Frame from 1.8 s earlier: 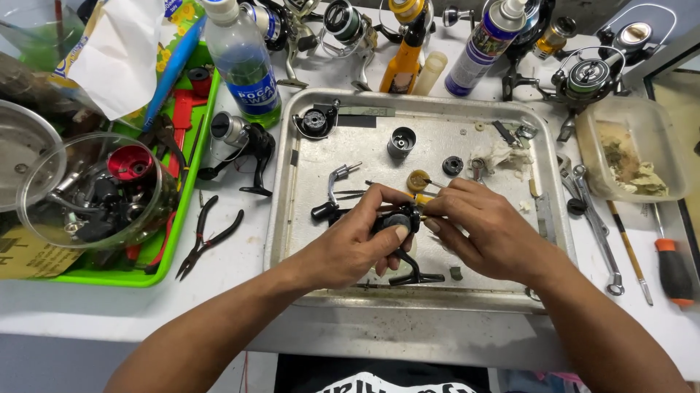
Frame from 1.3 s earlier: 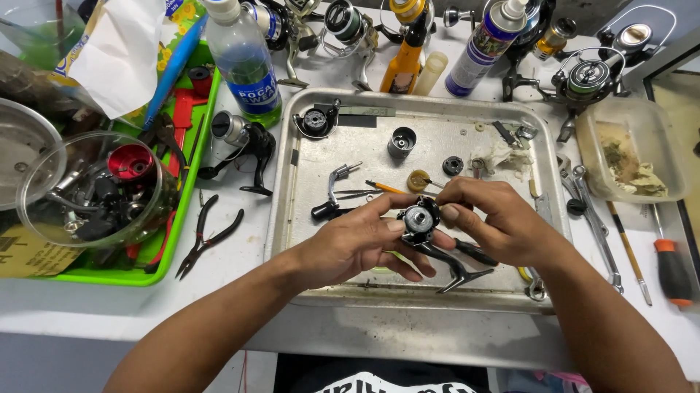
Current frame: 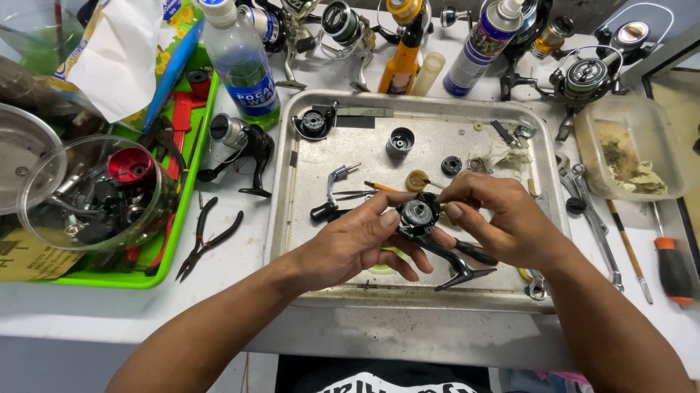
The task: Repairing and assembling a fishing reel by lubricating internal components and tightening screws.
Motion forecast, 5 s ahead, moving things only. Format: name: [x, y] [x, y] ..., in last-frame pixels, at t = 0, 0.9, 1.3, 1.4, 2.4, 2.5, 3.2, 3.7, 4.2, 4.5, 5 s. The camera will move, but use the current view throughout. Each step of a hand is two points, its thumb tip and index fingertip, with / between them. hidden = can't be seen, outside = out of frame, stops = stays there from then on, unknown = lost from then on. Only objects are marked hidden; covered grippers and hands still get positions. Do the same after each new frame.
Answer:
black fishing reel body: [418, 217] [425, 224] [427, 233] [427, 233] [427, 232] [425, 231] [415, 227] [412, 223] [410, 222] [366, 178] [319, 143]
left hand: [394, 215]/[428, 202] [407, 237]/[427, 206] [424, 271]/[425, 211] [425, 275]/[425, 214] [422, 261]/[428, 212] [417, 257]/[427, 211] [393, 225]/[426, 204] [387, 219]/[420, 200] [384, 222]/[418, 199] [345, 175]/[366, 160] [297, 136]/[307, 119]
right hand: [450, 201]/[442, 208] [445, 207]/[431, 204] [436, 213]/[427, 205] [434, 214]/[426, 210] [439, 213]/[425, 219] [438, 212]/[427, 216] [445, 211]/[437, 219] [441, 212]/[436, 209] [443, 215]/[436, 195] [518, 135]/[530, 109] [503, 171]/[511, 154]

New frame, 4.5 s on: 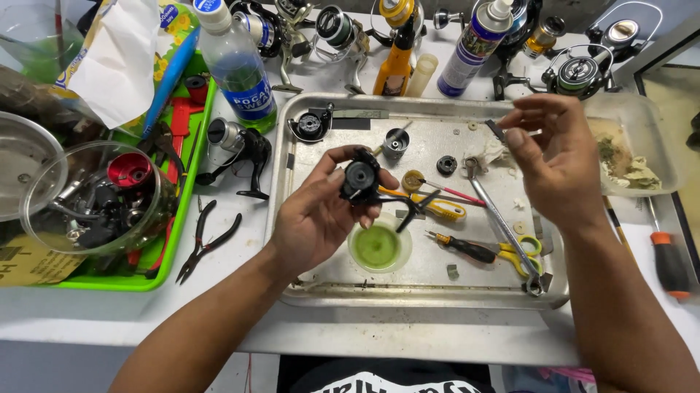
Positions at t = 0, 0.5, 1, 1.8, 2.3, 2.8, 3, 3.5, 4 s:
black fishing reel body: [360, 178] [314, 145] [315, 146] [298, 140] [298, 147] [289, 138] [292, 139] [303, 145] [341, 177]
black reel side cover: [334, 223] [334, 223] [334, 223] [334, 223] [334, 223] [334, 223] [340, 219] [358, 177] [383, 184]
crumpled stained white tissue: [495, 154] [489, 158] [491, 157] [502, 128] [474, 145] stops
left hand: [339, 176]/[360, 161] [292, 138]/[302, 122] [295, 140]/[313, 130] [277, 131]/[291, 121] [282, 135]/[288, 122] [292, 148]/[293, 112] [296, 149]/[296, 112] [313, 160]/[309, 121] [365, 190]/[352, 156]
right hand: [509, 133]/[520, 107] [497, 170]/[505, 152] [497, 160]/[508, 152] [507, 152]/[514, 163] [364, 209]/[368, 198] [347, 208]/[352, 211] [350, 204]/[355, 205] [376, 165]/[383, 173] [399, 172]/[402, 194]

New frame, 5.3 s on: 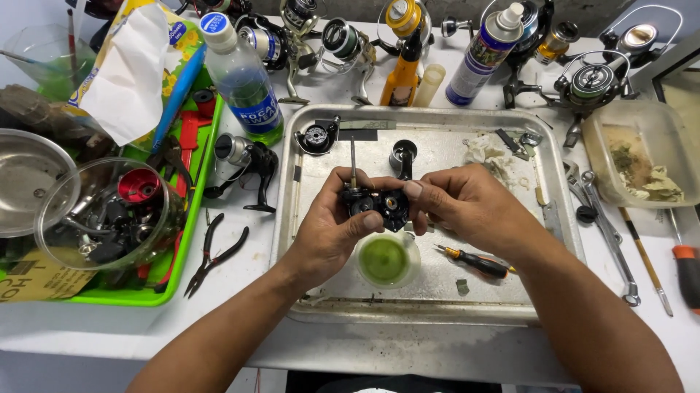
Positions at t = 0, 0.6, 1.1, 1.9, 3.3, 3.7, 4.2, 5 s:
black fishing reel body: [361, 203] [316, 172] [336, 185] [337, 185] [362, 210] stops
black reel side cover: [394, 207] [347, 171] [366, 191] [367, 189] [393, 218] stops
pink-handled grease brush: hidden [459, 204] [463, 175] [457, 173] [492, 221] [489, 229] [481, 231] [481, 227]
left hand: [382, 214]/[370, 182] [326, 180]/[322, 155] [346, 202]/[341, 170] [349, 199]/[342, 168] [376, 230]/[370, 194] stops
right hand: [412, 188]/[413, 226] [465, 209]/[470, 199] [467, 188]/[459, 174] [451, 180]/[438, 176] [472, 224]/[455, 213] [469, 232]/[452, 218] [455, 236]/[445, 223] [463, 231]/[449, 220]

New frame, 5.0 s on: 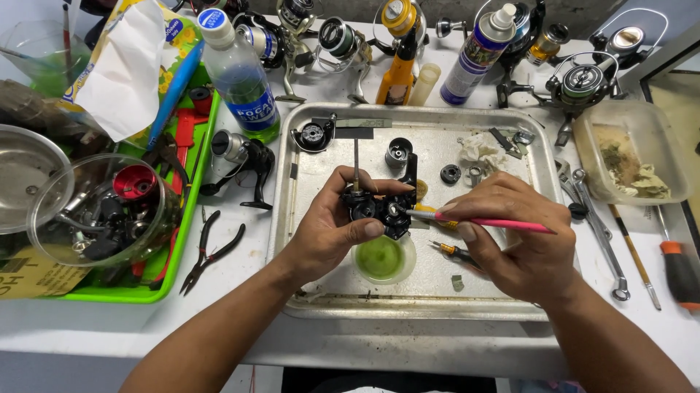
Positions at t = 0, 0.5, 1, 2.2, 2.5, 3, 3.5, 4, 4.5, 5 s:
black fishing reel body: [362, 205] [362, 205] [364, 207] [365, 207] [364, 206] [362, 204] [347, 188] [346, 187] [347, 191] [351, 195]
black reel side cover: [395, 214] [393, 215] [395, 215] [397, 217] [397, 215] [393, 211] [378, 193] [377, 193] [380, 196] [383, 201]
pink-handled grease brush: [477, 221] [478, 215] [486, 214] [487, 218] [481, 217] [480, 221] [506, 159] [467, 171] [453, 199] [447, 202]
left hand: [377, 226]/[371, 192] [373, 222]/[371, 193] [373, 223]/[373, 195] [377, 227]/[374, 195] [376, 226]/[372, 194] [374, 222]/[369, 192] [361, 203]/[352, 175] [359, 204]/[352, 172] [365, 203]/[357, 172] [367, 207]/[361, 174]
right hand: [459, 225]/[445, 215] [462, 221]/[442, 213] [471, 216]/[452, 210] [471, 219]/[450, 212] [465, 218]/[449, 209] [461, 225]/[451, 214] [543, 158]/[487, 138] [468, 184]/[464, 162] [454, 208]/[457, 203] [452, 212]/[450, 206]

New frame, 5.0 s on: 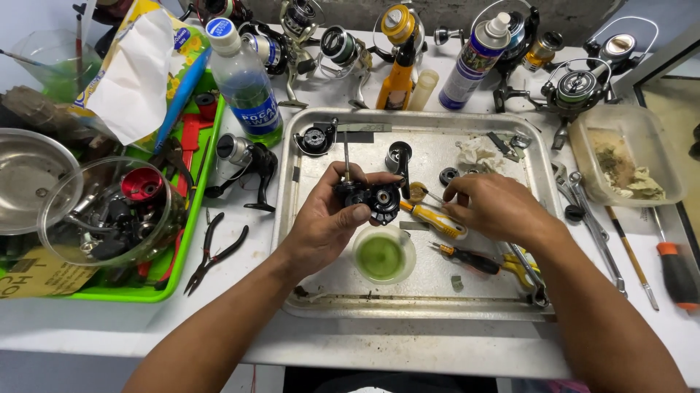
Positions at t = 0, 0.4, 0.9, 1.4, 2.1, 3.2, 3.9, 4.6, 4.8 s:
black fishing reel body: [353, 195] [362, 206] [366, 215] [367, 216] [377, 211] [373, 217] [371, 215] [377, 195] [378, 200]
black reel side cover: [384, 201] [394, 210] [402, 214] [406, 220] [400, 212] [388, 218] [382, 201] [376, 185] [376, 192]
pink-handled grease brush: [446, 204] hidden hidden hidden hidden hidden hidden hidden [462, 212]
left hand: [368, 206]/[362, 175] [383, 225]/[370, 186] [392, 235]/[374, 198] [401, 234]/[379, 198] [379, 240]/[388, 185] [379, 229]/[382, 180] [371, 238]/[369, 168] [379, 213]/[377, 185] [385, 216]/[385, 176]
right hand: [451, 214]/[449, 208] [444, 197]/[417, 206] [425, 209]/[399, 223] [425, 220]/[400, 212] [398, 237]/[406, 196] [386, 240]/[412, 211] [419, 223]/[413, 213] [422, 211]/[419, 189] [433, 208]/[445, 169]

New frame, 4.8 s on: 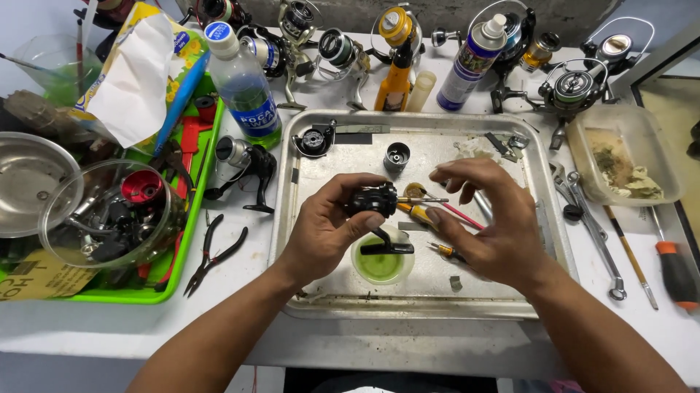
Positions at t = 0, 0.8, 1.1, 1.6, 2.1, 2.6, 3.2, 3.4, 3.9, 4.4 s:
black fishing reel body: [374, 201] [408, 199] [413, 199] [413, 198] [389, 207] [391, 213] stops
black reel side cover: [372, 193] [416, 194] [422, 196] [422, 195] [385, 199] [387, 206] stops
left hand: [381, 217]/[381, 177] [375, 231]/[400, 176] [383, 242]/[403, 180] [385, 242]/[401, 179] [391, 222]/[396, 188] [394, 229]/[396, 192] [396, 233]/[397, 197] stops
right hand: [428, 208]/[440, 169] [424, 197]/[412, 188] [425, 203]/[411, 192] [425, 199]/[412, 189] [420, 202]/[418, 202] [425, 207]/[418, 211] [415, 216]/[417, 208] [415, 217]/[414, 207] [431, 209]/[426, 212] [428, 214]/[423, 214]

